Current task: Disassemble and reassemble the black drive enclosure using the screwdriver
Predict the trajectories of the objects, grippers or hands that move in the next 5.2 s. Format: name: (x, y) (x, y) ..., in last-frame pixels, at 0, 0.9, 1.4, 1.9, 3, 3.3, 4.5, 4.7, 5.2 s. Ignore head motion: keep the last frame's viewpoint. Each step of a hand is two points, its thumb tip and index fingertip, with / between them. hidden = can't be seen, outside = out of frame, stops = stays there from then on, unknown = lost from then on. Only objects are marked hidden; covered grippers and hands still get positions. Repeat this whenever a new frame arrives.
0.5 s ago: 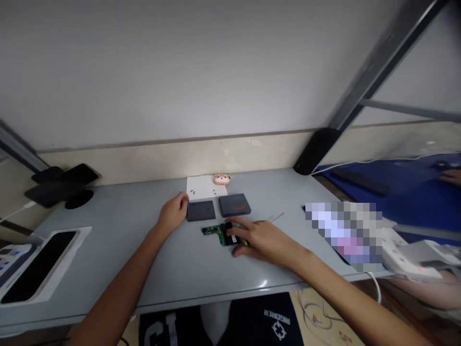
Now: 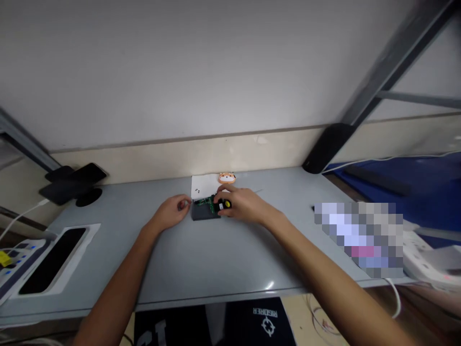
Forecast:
black and yellow screwdriver: (234, 201) (233, 207) (232, 207) (256, 181) (239, 184) (238, 184) (237, 184) (244, 184) (248, 183)
green circuit board: (210, 204) (209, 205) (208, 207) (213, 211) stops
left hand: (189, 206)/(192, 205) (191, 207)/(196, 204) (192, 208)/(196, 209) (216, 217)/(218, 203) (216, 221)/(217, 208) stops
right hand: (221, 215)/(216, 204) (216, 215)/(214, 206) (221, 213)/(214, 204) (275, 161)/(257, 165) (243, 171)/(240, 180) (243, 171)/(240, 180) (246, 169)/(241, 180) (253, 168)/(249, 179) (256, 167)/(252, 178)

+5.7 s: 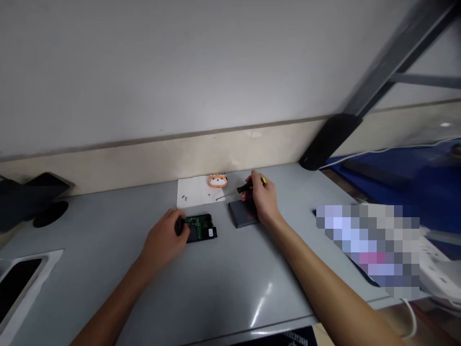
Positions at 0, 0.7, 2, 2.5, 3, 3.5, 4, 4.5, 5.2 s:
black and yellow screwdriver: (243, 188) (242, 189) (240, 190) (239, 192) (241, 190) (236, 195) (230, 199) (223, 196) (219, 200)
left hand: (183, 225)/(185, 222) (181, 226)/(183, 226) (183, 223)/(185, 219) (206, 236)/(209, 214) (209, 236)/(209, 210) (199, 221)/(200, 212) (198, 219)/(201, 219) (199, 221)/(203, 221) (206, 237)/(210, 216)
right hand: (254, 170)/(247, 182) (252, 171)/(246, 182) (250, 171)/(244, 183) (246, 174)/(242, 185) (250, 174)/(248, 183) (242, 178)/(240, 188) (236, 180)/(235, 191) (227, 186)/(227, 178) (216, 196)/(219, 184)

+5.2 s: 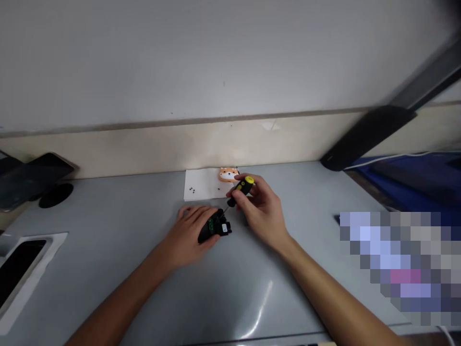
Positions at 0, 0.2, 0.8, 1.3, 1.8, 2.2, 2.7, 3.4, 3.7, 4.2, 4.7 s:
left hand: (215, 233)/(220, 212) (214, 233)/(220, 212) (215, 234)/(220, 212) (215, 234)/(220, 212) (215, 234)/(220, 213) (215, 234)/(215, 224) (216, 233)/(219, 225) stops
right hand: (232, 192)/(235, 179) (232, 193)/(234, 179) (234, 192)/(237, 179) (232, 193)/(233, 180) (226, 199)/(229, 188) (226, 198)/(233, 194) (241, 172)/(221, 173) (243, 178)/(229, 181) (239, 190)/(241, 196) (241, 185)/(238, 191) (253, 172)/(236, 178)

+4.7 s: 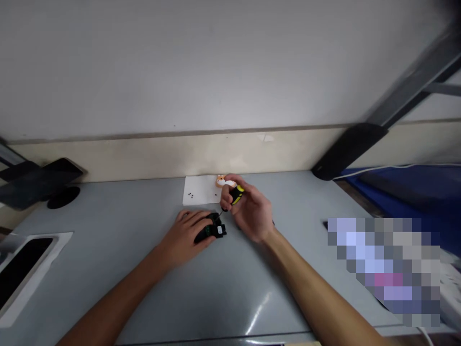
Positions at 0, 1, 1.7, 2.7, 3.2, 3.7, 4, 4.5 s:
black and yellow screwdriver: (230, 202) (232, 203) (232, 204) (228, 201) (235, 182) (230, 185) (225, 188) (222, 190)
left hand: (212, 236)/(215, 227) (212, 236)/(214, 227) (212, 236)/(214, 227) (211, 235)/(213, 227) (215, 235)/(219, 226) (193, 213)/(199, 209) (195, 210)/(197, 206) (194, 210)/(196, 210)
right hand: (243, 178)/(228, 183) (236, 182)/(236, 195) (232, 183)/(230, 187) (228, 186)/(230, 192) (235, 178)/(237, 175) (231, 181)/(232, 179) (232, 179)/(229, 180) (228, 181)/(226, 181)

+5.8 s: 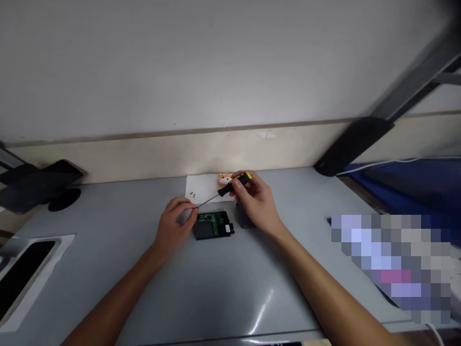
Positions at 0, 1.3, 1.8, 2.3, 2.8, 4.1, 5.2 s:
black and yellow screwdriver: (226, 189) (228, 189) (228, 188) (222, 195) (220, 198) (210, 195) (214, 194)
right hand: (234, 180)/(232, 180) (236, 178)/(233, 179) (233, 180)/(231, 180) (223, 190)/(223, 186) (221, 192)/(222, 186) (204, 193)/(207, 191) (223, 170)/(214, 175)

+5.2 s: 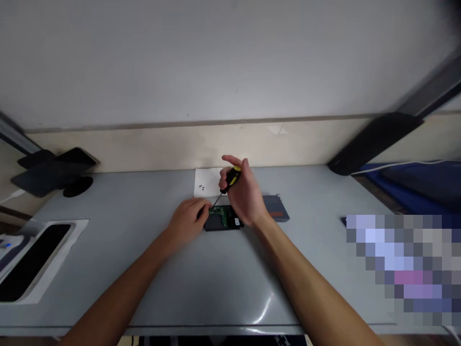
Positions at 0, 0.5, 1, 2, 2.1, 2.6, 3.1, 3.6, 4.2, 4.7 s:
black and yellow screwdriver: (227, 185) (227, 187) (226, 188) (227, 190) (227, 189) (228, 190) (229, 194) (230, 190) (295, 207) (292, 209)
dark gray enclosure cover with red lettering: (272, 209) (272, 209) (272, 209) (272, 209) (272, 209) (272, 209) (272, 209) (272, 209) (268, 210) (262, 209)
left hand: (207, 207)/(213, 210) (207, 208)/(212, 210) (206, 208)/(211, 211) (206, 208)/(212, 210) (206, 208)/(211, 210) (206, 208)/(211, 210) (206, 208)/(212, 210) (207, 208)/(213, 211) (214, 237)/(216, 201) (214, 235)/(215, 203)
right hand: (238, 162)/(227, 167) (242, 159)/(227, 165) (239, 162)/(229, 170) (230, 170)/(230, 177) (235, 166)/(226, 173) (231, 167)/(225, 173) (232, 169)/(226, 178) (237, 166)/(229, 176) (283, 222)/(269, 199) (275, 219)/(261, 206)

